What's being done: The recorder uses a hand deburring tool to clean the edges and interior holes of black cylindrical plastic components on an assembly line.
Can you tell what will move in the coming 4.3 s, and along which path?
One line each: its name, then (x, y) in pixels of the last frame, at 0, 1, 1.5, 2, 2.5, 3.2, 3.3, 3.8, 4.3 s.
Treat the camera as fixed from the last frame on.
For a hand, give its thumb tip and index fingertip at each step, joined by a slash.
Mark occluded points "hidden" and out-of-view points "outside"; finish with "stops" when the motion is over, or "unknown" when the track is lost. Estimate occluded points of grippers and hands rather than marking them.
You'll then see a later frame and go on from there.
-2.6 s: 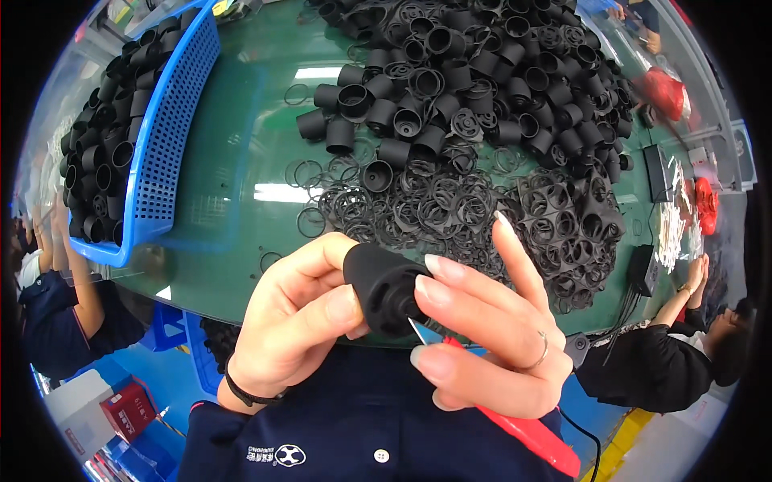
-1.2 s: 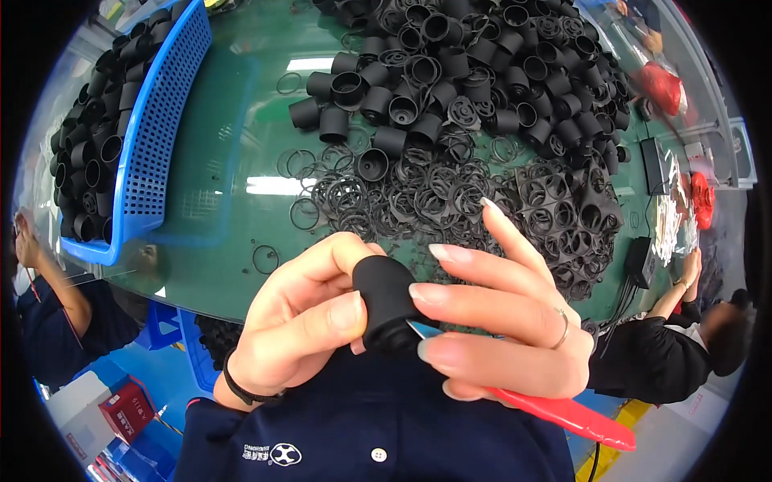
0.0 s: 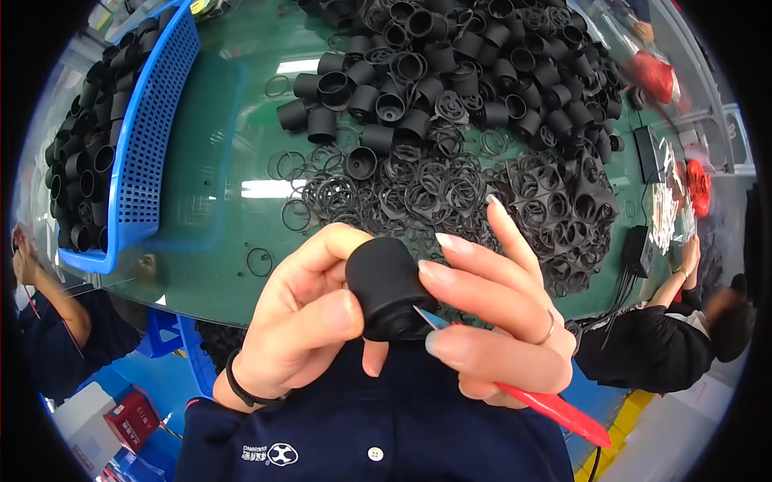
red-handled deburring knife: (525, 392) (547, 295) (509, 410) (502, 410) (540, 268) (537, 380) (531, 378) (498, 426) (539, 296)
black cylindrical plastic cap: (390, 289) (386, 293) (389, 283) (392, 285) (400, 279) (409, 286) (406, 286) (413, 310) (401, 272)
left hand: (344, 307)/(383, 255) (342, 276)/(384, 277) (326, 270)/(390, 255) (348, 264)/(399, 255) (321, 238)/(403, 250) (359, 294)/(396, 273) (366, 294)/(395, 272) (355, 292)/(396, 290) (356, 292)/(395, 247)
right hand: (471, 400)/(450, 327) (484, 246)/(501, 212) (450, 413)/(446, 335) (434, 385)/(452, 323) (492, 221)/(504, 191) (496, 392)/(474, 322) (482, 381)/(471, 316) (450, 367)/(459, 329) (468, 249)/(480, 226)

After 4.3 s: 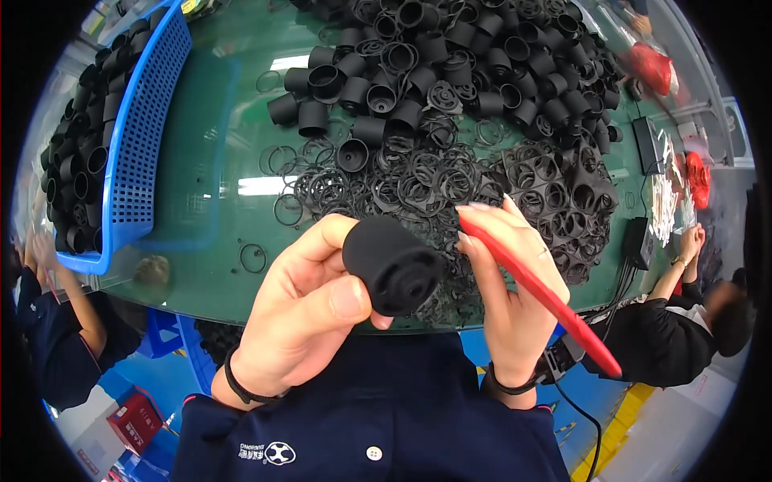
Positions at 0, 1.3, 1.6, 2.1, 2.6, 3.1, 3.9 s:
red-handled deburring knife: (537, 289) (555, 309) (526, 411) (470, 439) (549, 294) (445, 226) (508, 245)
black cylindrical plastic cap: (391, 265) (399, 309) (391, 287) (391, 296) (384, 305) (258, 285) (249, 361)
black cylindrical plastic cap: (352, 155) (352, 155) (352, 155) (352, 155) (352, 155) (352, 155) (348, 188)
left hand: (340, 286)/(386, 239) (329, 299)/(399, 265) (326, 305)/(393, 260) (343, 307)/(395, 285) (275, 280)/(377, 266) (231, 259)/(254, 278) (357, 408)/(91, 246)
right hand: (464, 241)/(475, 217) (500, 255)/(496, 235) (477, 438)/(460, 345) (415, 399)/(422, 356) (471, 241)/(481, 208) (388, 205)/(383, 181) (424, 223)/(414, 203)

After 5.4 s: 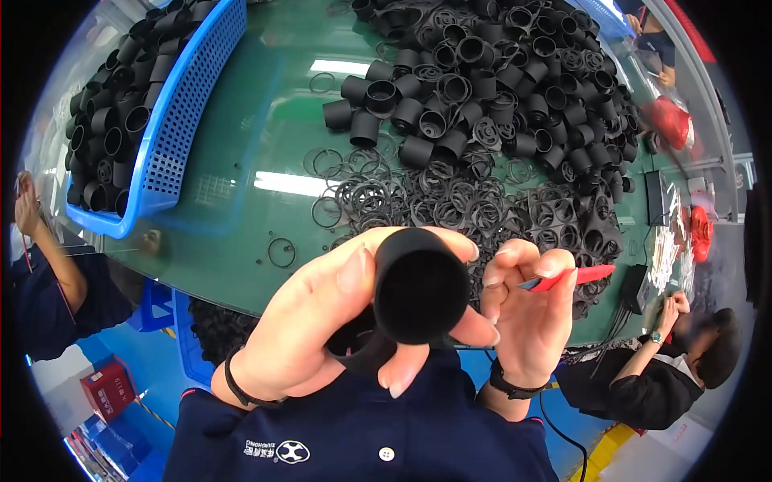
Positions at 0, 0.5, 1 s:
red-handled deburring knife: (569, 277) (558, 278) (556, 355)
black cylindrical plastic cap: (359, 343) (354, 350) (338, 296)
left hand: (353, 228)/(446, 227) (351, 239)/(446, 243) (412, 309)/(403, 224)
right hand: (581, 276)/(529, 270) (562, 279)/(512, 275) (484, 376)/(444, 331)

